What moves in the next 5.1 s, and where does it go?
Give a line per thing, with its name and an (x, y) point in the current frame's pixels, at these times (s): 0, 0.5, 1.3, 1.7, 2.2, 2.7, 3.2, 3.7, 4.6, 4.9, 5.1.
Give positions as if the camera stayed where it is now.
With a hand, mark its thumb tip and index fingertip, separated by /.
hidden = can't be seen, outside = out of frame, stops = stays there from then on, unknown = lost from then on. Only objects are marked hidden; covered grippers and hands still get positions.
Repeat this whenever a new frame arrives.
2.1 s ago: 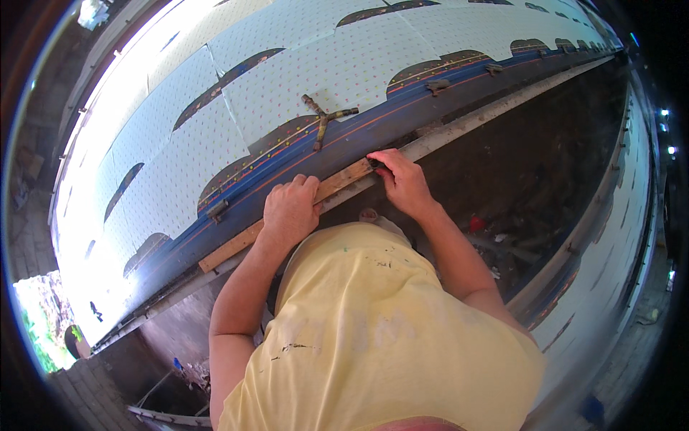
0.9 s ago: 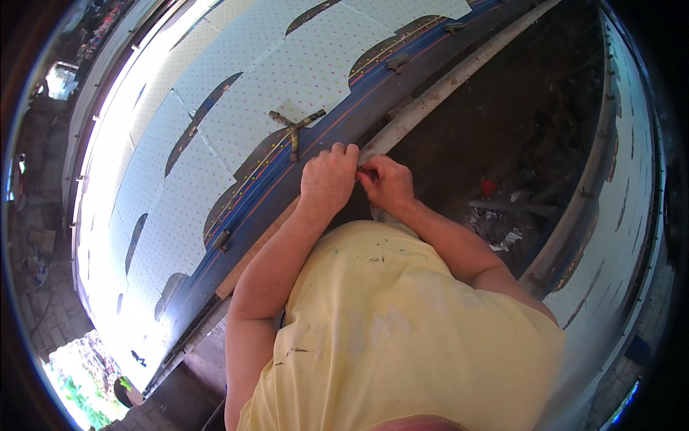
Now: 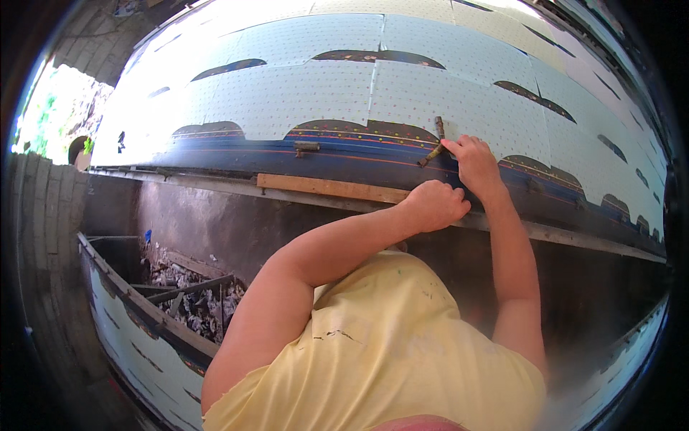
Y-shaped socket wrench: (442, 144) (473, 155) (446, 252) (447, 251) (448, 249) (447, 254) (441, 249) (449, 249) (446, 249) (444, 247) (441, 245)
left hand: (450, 213)/(450, 208) (447, 206)/(450, 202) (450, 201)/(456, 197) (442, 203)/(451, 197) (437, 204)/(444, 198) (439, 201)/(447, 196) (442, 202)/(452, 197) (438, 207)/(447, 199) (439, 201)/(450, 197) (439, 204)/(448, 199) (441, 206)/(446, 201)
right hand: (460, 155)/(446, 140) (474, 165)/(473, 149) (447, 245)/(451, 239) (445, 243)/(449, 234) (441, 230)/(437, 227) (437, 242)/(448, 237) (442, 238)/(450, 231) (440, 231)/(441, 228) (440, 237)/(450, 231) (437, 236)/(448, 230) (433, 234)/(444, 231)

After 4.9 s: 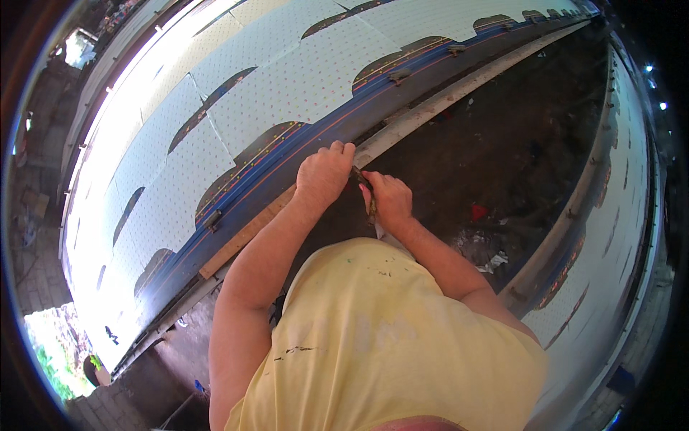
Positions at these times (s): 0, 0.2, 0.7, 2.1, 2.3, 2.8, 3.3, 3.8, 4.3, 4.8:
wooden plank: (269, 212) (272, 214) (276, 215) (265, 213) (263, 213) (252, 217) (253, 218) (253, 215) (258, 214) (260, 218)
Y-shaped socket wrench: (370, 191) (369, 193) (371, 194) (367, 185) (368, 193) (334, 231) (348, 210) (356, 197) (397, 205) (405, 165)
small metal stop clamp: (354, 170) hidden hidden (348, 157) stops
left hand: (339, 164)/(342, 154) (342, 165)/(341, 157) (343, 169)/(343, 161) (339, 162)/(347, 151) (338, 159)/(347, 150) (332, 152)/(345, 149) (331, 151)/(346, 148) (330, 151)/(344, 148) (329, 181)/(315, 165) (329, 183)/(312, 170)
right hand: (362, 187)/(366, 175) (359, 190)/(365, 179) (363, 191)/(367, 181) (357, 186)/(361, 173) (358, 192)/(360, 174) (331, 240)/(323, 241) (334, 224)/(329, 225) (345, 194)/(339, 191) (385, 206)/(380, 201) (387, 169)/(386, 162)

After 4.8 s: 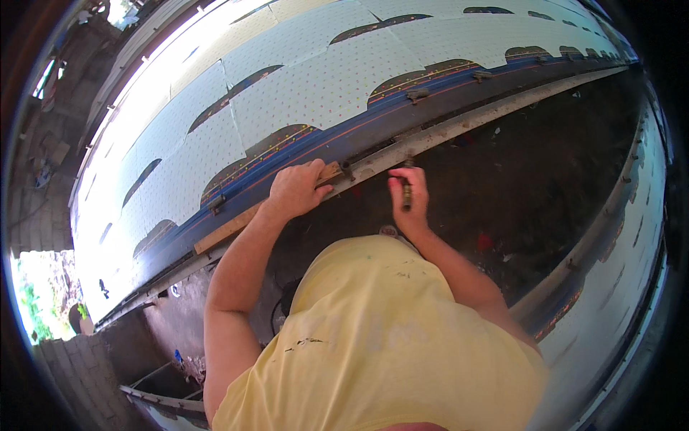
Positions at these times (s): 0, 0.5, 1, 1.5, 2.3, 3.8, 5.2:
wooden plank: (259, 210) (263, 209) (258, 200) (267, 187) (433, 123) (429, 131) (425, 128)
Y-shaped socket wrench: (407, 185) (370, 188) (418, 145) (437, 109) (524, 104) (500, 110) (499, 139)
small metal stop clamp: (420, 94) (420, 94) (420, 94) (424, 100) (509, 100) (492, 104) (486, 119)
left hand: (331, 189)/(317, 174) (328, 191)/(313, 177) (313, 190)/(300, 170) (297, 187)/(281, 172) (461, 124)/(459, 98) (451, 135)/(452, 110) (472, 114)/(479, 107)
right hand: (388, 186)/(388, 179) (359, 193)/(359, 193) (404, 140)/(401, 129) (429, 106)/(430, 94) (511, 107)/(511, 94) (490, 111)/(490, 97) (497, 138)/(500, 131)

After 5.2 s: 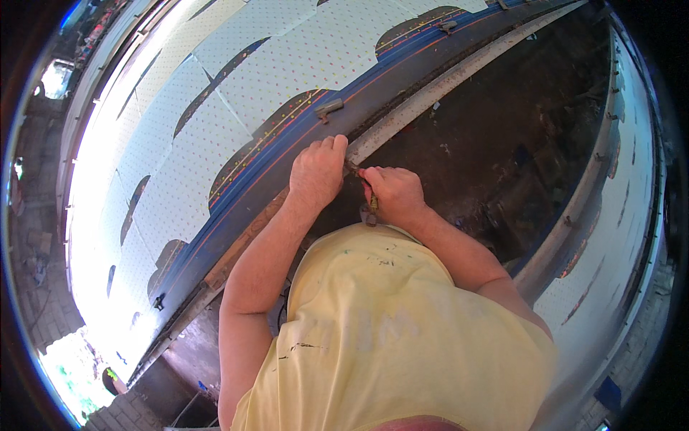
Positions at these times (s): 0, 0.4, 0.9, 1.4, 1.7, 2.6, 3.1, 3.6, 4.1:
Y-shaped socket wrench: (368, 190) (368, 191) (376, 187) (382, 191) (357, 212) (374, 183) (372, 182) (378, 178) (396, 173)
left hand: (333, 161)/(337, 151) (337, 163)/(340, 149) (338, 166)/(341, 151) (339, 166)/(345, 145) (339, 162)/(345, 143) (343, 171)/(344, 146) (347, 169)/(345, 148) (344, 169)/(346, 146) (341, 171)/(345, 145)
right hand: (368, 187)/(367, 178) (370, 188)/(367, 180) (366, 180)/(364, 177) (368, 189)/(366, 181) (350, 216)/(341, 214) (370, 183)/(369, 173) (363, 181)/(366, 173) (379, 172)/(369, 170) (388, 181)/(394, 151)

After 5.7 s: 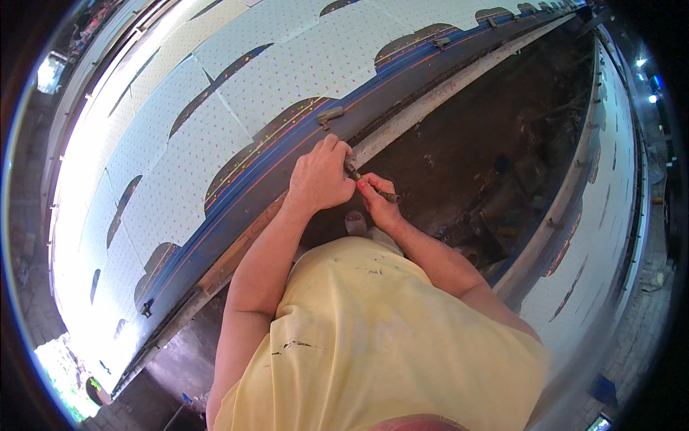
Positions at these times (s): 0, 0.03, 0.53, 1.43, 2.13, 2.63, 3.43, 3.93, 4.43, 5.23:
wooden plank: (264, 218) (264, 217) (263, 216) (199, 198) (193, 226) (248, 176) (265, 142) (406, 64) (433, 60) (434, 30)
Y-shaped socket wrench: (371, 186) (372, 186) (367, 184) (402, 171) (301, 225) (324, 226) (349, 195) (457, 128) (476, 117) (493, 63)
small metal stop clamp: (146, 308) (146, 308) (146, 308) (146, 308) (146, 308) (146, 300) (147, 252) (218, 179) (347, 91) (396, 26)
small metal stop clamp: (329, 115) (329, 115) (329, 115) (329, 115) (329, 115) (329, 115) (329, 115) (327, 117) (351, 91) (408, 29)
left hand: (343, 176)/(345, 154) (343, 177)/(345, 155) (339, 172)/(339, 149) (234, 134)/(208, 119) (108, 224)/(123, 191) (156, 290)/(155, 286) (154, 249)/(147, 239) (324, 130)/(319, 112) (353, 101)/(348, 92) (456, 41)/(461, 22)
right hand: (357, 180)/(355, 187) (357, 181)/(354, 189) (356, 186)/(358, 179) (387, 167)/(379, 155) (290, 246)/(273, 222) (298, 240)/(295, 208) (319, 208)/(317, 177) (435, 130)/(429, 111) (453, 113)/(450, 99) (483, 71)/(474, 54)

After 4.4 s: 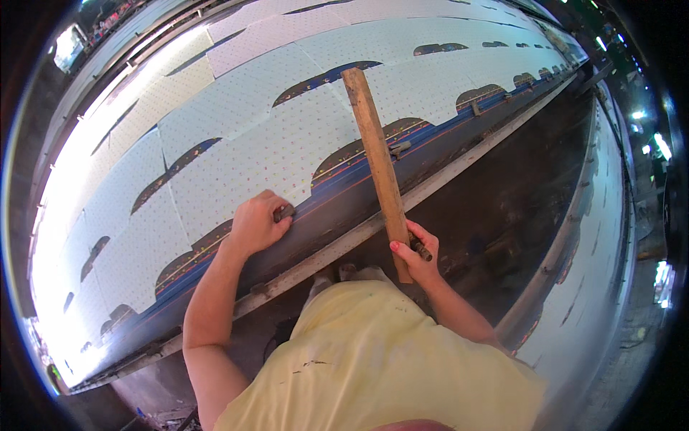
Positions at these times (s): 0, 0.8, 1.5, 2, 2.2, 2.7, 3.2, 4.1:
wooden plank: (383, 176) (393, 134) (355, 218) (339, 234) stops
Y-shaped socket wrench: (418, 247) (458, 173) (404, 153) (424, 147) (443, 161) (439, 185) (435, 185) (430, 190)
small metal stop clamp: (278, 215) (349, 130) stops
small metal stop clamp: (285, 212) (359, 137) stops
small metal stop clamp: (399, 149) (392, 151) (387, 154) (406, 152) (422, 167) (426, 184) (423, 182) (418, 183)
left hand: (287, 221)/(285, 209) (412, 156)/(420, 134) (387, 218)/(376, 187) (373, 229)/(363, 206) (371, 231)/(361, 208) (367, 230)/(356, 207) (366, 232)/(354, 208) (397, 208)/(402, 172)
right hand: (391, 244)/(395, 221) (442, 186)/(438, 163) (399, 159)/(394, 145) (412, 151)/(410, 139) (425, 165)/(424, 153) (430, 186)/(427, 174) (422, 187)/(423, 173) (422, 190)/(417, 175)

